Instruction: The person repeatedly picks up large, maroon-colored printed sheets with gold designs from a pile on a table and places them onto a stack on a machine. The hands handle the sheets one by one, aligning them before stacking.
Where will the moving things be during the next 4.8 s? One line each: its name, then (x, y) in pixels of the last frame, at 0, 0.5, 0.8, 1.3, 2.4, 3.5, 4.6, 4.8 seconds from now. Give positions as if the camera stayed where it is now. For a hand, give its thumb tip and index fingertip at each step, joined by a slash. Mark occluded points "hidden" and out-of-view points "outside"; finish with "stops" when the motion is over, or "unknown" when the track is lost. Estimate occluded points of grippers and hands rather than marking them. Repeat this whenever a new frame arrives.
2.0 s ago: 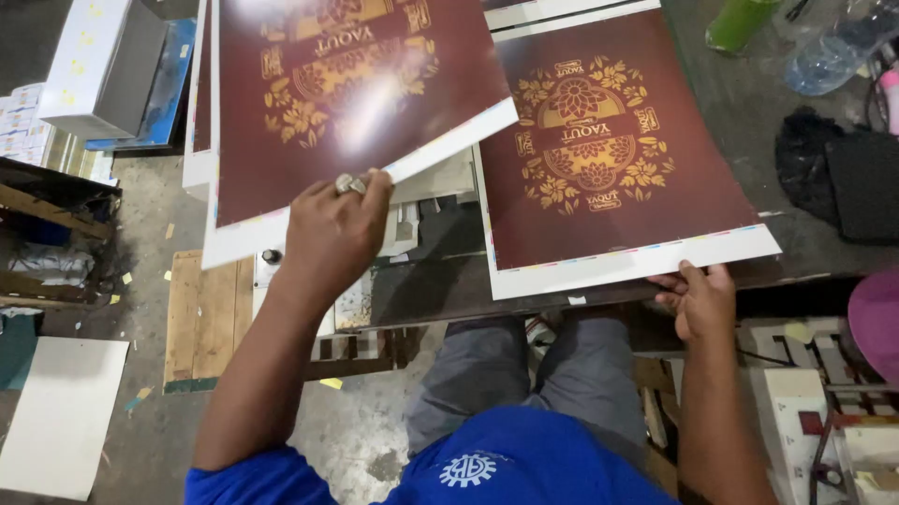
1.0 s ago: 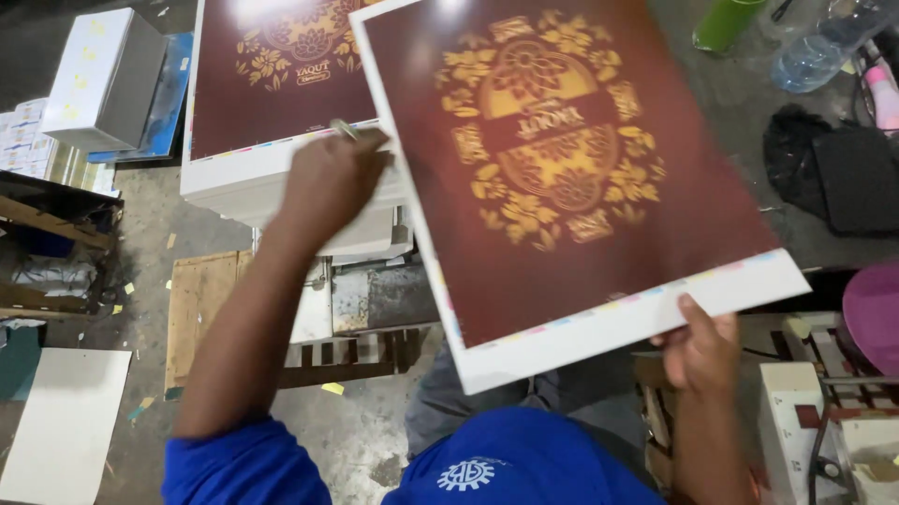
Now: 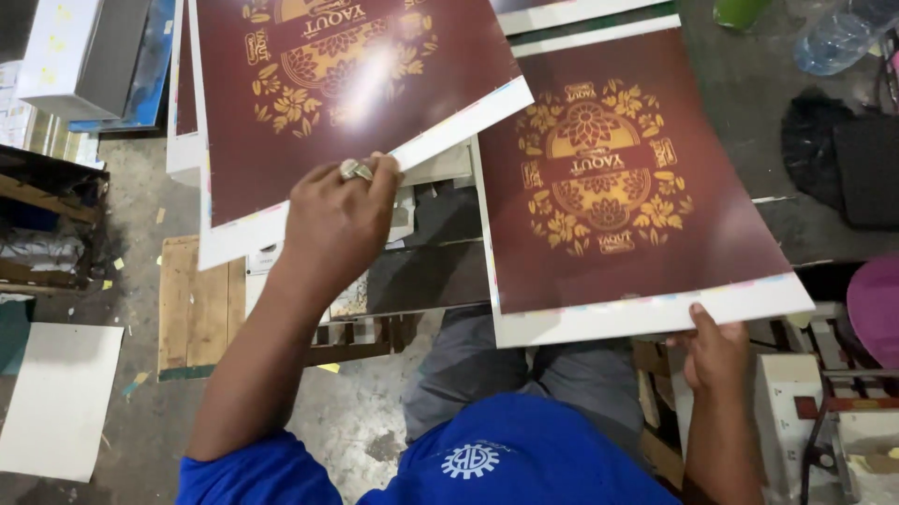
maroon sheet with gold design: (601, 166) (585, 101) (585, 101) hidden hidden hidden hidden hidden
maroon sheet with gold design: hidden hidden (404, 103) (536, 132) (592, 147) hidden hidden hidden
maroon sheet with gold design: (183, 77) (183, 77) (183, 77) (183, 77) (331, 61) (534, 128) (599, 168) (594, 135)
maroon sheet with gold design: hidden hidden hidden hidden (176, 89) (176, 89) (341, 56) (352, 69)
left hand: (386, 171)/(384, 162) (402, 219)/(403, 199) (515, 302)/(522, 265) (380, 152)/(381, 149) (378, 178)/(377, 166) (376, 148)/(382, 141) (369, 178)/(376, 168) (409, 209)/(406, 193)
right hand: (694, 306)/(702, 291) (675, 271)/(695, 254) (562, 292)/(553, 261) (685, 300)/(690, 285) (687, 284)/(694, 270) (683, 300)/(684, 284) (699, 317)/(701, 304) (692, 264)/(693, 250)

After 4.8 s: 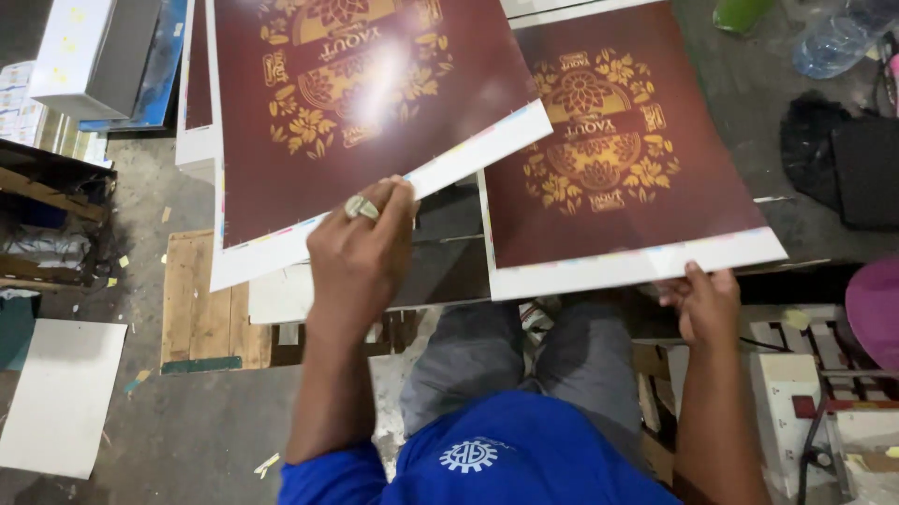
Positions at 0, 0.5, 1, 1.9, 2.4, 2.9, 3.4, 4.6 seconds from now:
maroon sheet with gold design: (593, 132) (656, 73) hidden hidden hidden hidden hidden hidden
maroon sheet with gold design: (354, 59) (458, 71) (603, 130) (600, 178) (588, 120) (654, 63) hidden hidden
maroon sheet with gold design: (197, 70) (197, 70) (197, 70) (311, 7) (349, 23) (465, 59) (576, 125) (584, 132)
maroon sheet with gold design: hidden hidden hidden hidden (200, 54) (200, 54) (200, 54) (336, 40)
left hand: (408, 200)/(405, 184) (546, 285)/(543, 267) (382, 157)/(361, 124) (321, 128)/(317, 127) (362, 192)/(360, 175) (540, 269)/(541, 241) (375, 152)/(332, 102) (372, 193)/(367, 180)
right hand: (689, 261)/(690, 248) (583, 284)/(574, 252) (701, 311)/(704, 298) (701, 330)/(704, 319) (693, 258)/(687, 252) (582, 263)/(574, 234) (703, 308)/(707, 297) (687, 263)/(689, 251)

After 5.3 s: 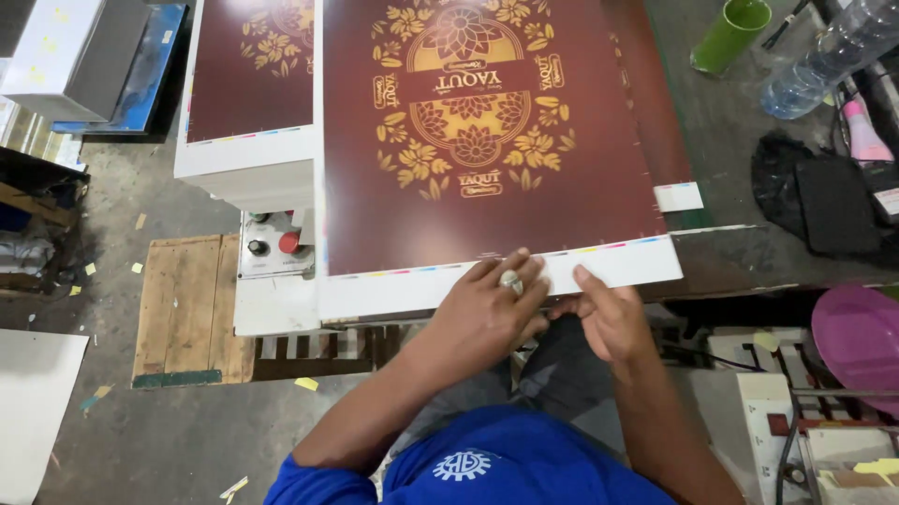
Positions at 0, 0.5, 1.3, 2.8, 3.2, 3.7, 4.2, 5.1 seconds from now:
maroon sheet with gold design: (469, 84) (573, 160) (597, 201) hidden hidden hidden hidden hidden
maroon sheet with gold design: (264, 59) (264, 59) (329, 47) (552, 144) (614, 189) (603, 202) (574, 117) hidden
maroon sheet with gold design: hidden hidden hidden (293, 48) (314, 40) (322, 45) (340, 48) (528, 133)
left hand: (529, 315)/(535, 274) (381, 168)/(347, 114) (337, 162)/(339, 160) (373, 153)/(359, 114) (374, 159)/(349, 125) (345, 150)/(336, 149) (380, 198)/(377, 186) (409, 199)/(401, 181)
right hand: (585, 273)/(574, 259) (692, 344)/(696, 336) (701, 352)/(707, 339) (682, 326)/(685, 312) (720, 370)/(719, 364) (704, 355)/(707, 352) (670, 243)/(664, 233) (664, 311)/(670, 294)

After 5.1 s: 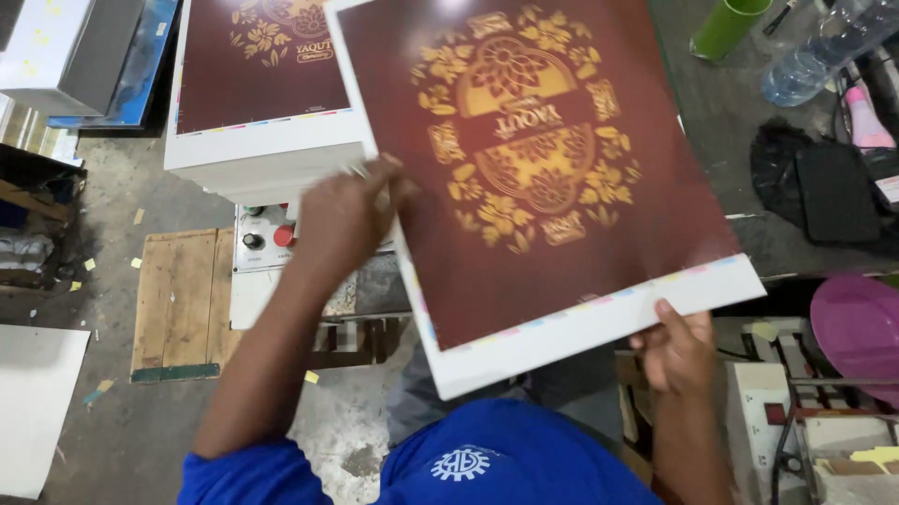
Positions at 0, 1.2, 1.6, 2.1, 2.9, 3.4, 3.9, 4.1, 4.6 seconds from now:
maroon sheet with gold design: (525, 123) (574, 134) (563, 89) (563, 89) (563, 89) hidden hidden hidden hidden
maroon sheet with gold design: (274, 45) (328, 35) (335, 52) (433, 93) (608, 179) (577, 162) (568, 69) stops
maroon sheet with gold design: hidden (166, 69) (166, 69) (166, 69) (303, 27) (301, 22) (327, 45) (384, 71) (535, 124)
left hand: (407, 193)/(399, 175) (368, 175)/(362, 168) (411, 227)/(409, 209) (526, 310)/(522, 268) (382, 146)/(355, 113) (327, 112)/(337, 121) (398, 228)/(396, 210) (497, 279)/(492, 264) (565, 345)/(562, 300)
right hand: (664, 302)/(669, 285) (674, 266)/(680, 254) (653, 258)/(665, 241) (591, 270)/(583, 254) (716, 357)/(721, 350) (681, 305)/(688, 288) (667, 249)/(682, 238) (597, 280)/(593, 258) (631, 300)/(629, 288)

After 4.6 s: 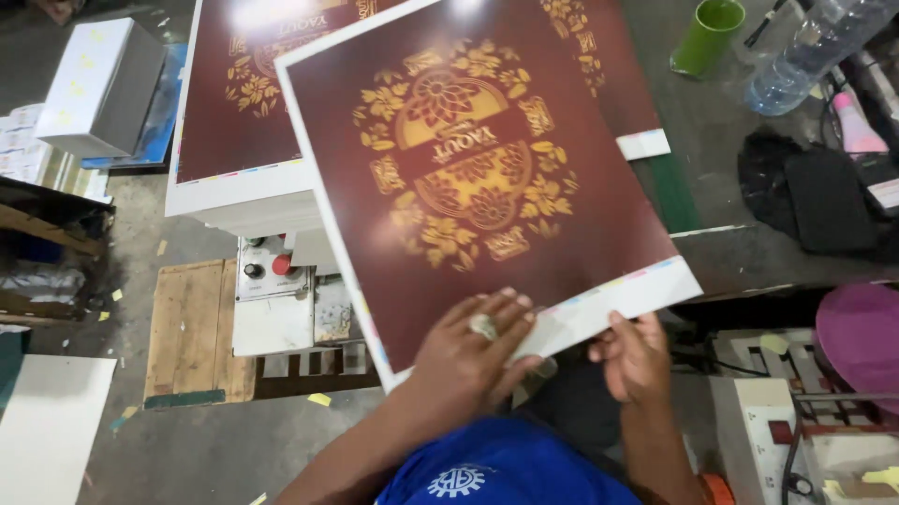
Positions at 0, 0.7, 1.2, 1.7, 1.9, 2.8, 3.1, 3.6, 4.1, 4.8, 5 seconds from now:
maroon sheet with gold design: (464, 149) (584, 200) (547, 156) (516, 101) (516, 101) (516, 101) (516, 101) hidden hidden hidden hidden
maroon sheet with gold design: (260, 77) (295, 65) (291, 59) (293, 60) (353, 97) (567, 157) (561, 196) (543, 140) (526, 91) hidden hidden
maroon sheet with gold design: hidden hidden hidden (95, 89) (95, 89) (257, 35) (273, 72) (280, 59) (271, 109) (529, 171) (565, 187)
maroon sheet with gold design: hidden hidden hidden hidden hidden hidden hidden hidden (164, 106) (164, 106) (285, 81)
left hand: (535, 358)/(530, 313) (373, 177)/(325, 133) (350, 163)/(338, 161) (377, 196)/(373, 186) (497, 290)/(489, 273) (368, 188)/(324, 142) (320, 152)/(313, 160) (337, 192)/(337, 173) (468, 270)/(456, 244) (361, 194)/(313, 146) (349, 187)/(315, 147)
right hand: (617, 313)/(614, 301) (701, 357)/(711, 340) (660, 287)/(665, 272) (625, 277)/(625, 258) (544, 282)/(532, 264) (701, 333)/(700, 327) (694, 350)/(706, 328) (658, 262)/(664, 248) (593, 277)/(591, 253) (690, 336)/(695, 331) (709, 354)/(713, 346)

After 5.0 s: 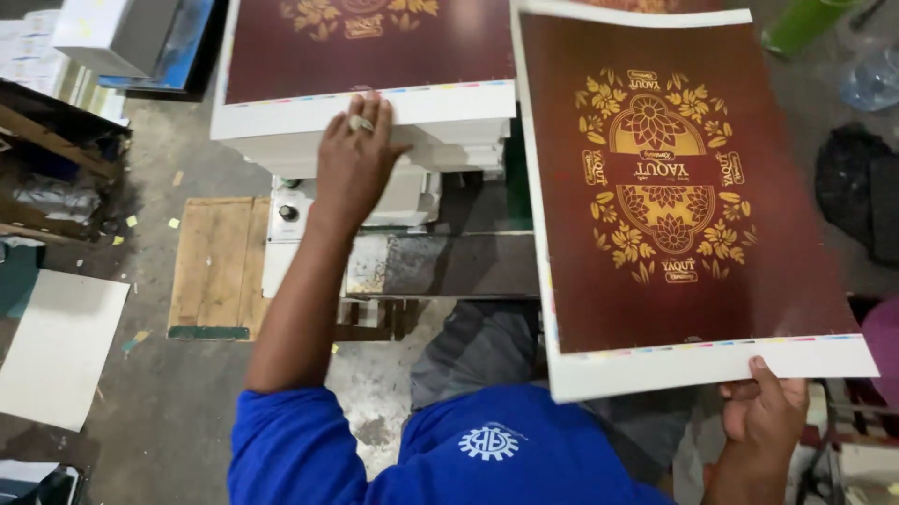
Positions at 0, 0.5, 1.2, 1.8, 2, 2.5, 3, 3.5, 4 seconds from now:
maroon sheet with gold design: (660, 171) (636, 174) (666, 86) hidden hidden hidden hidden hidden hidden
maroon sheet with gold design: (365, 21) (366, 14) (440, 15) (582, 95) (641, 138) (655, 197) (630, 146) (657, 100) hidden
maroon sheet with gold design: hidden hidden outside outside outside (365, 20) (390, 24) (443, 44) (557, 99)
left hand: (409, 146)/(380, 99) (382, 94)/(372, 92) (496, 200)/(490, 185) (454, 182)/(439, 151) (413, 136)/(374, 70) (363, 63)/(359, 78) (412, 148)/(404, 136) (495, 230)/(493, 207) (492, 214)/(478, 188)
right hand: (754, 359)/(759, 352) (723, 329)/(729, 317) (677, 283)/(678, 264) (693, 292)/(697, 277) (731, 333)/(738, 322) (737, 369)/(746, 356) (698, 295)/(706, 280) (672, 302)/(675, 285) (665, 294)/(672, 275)

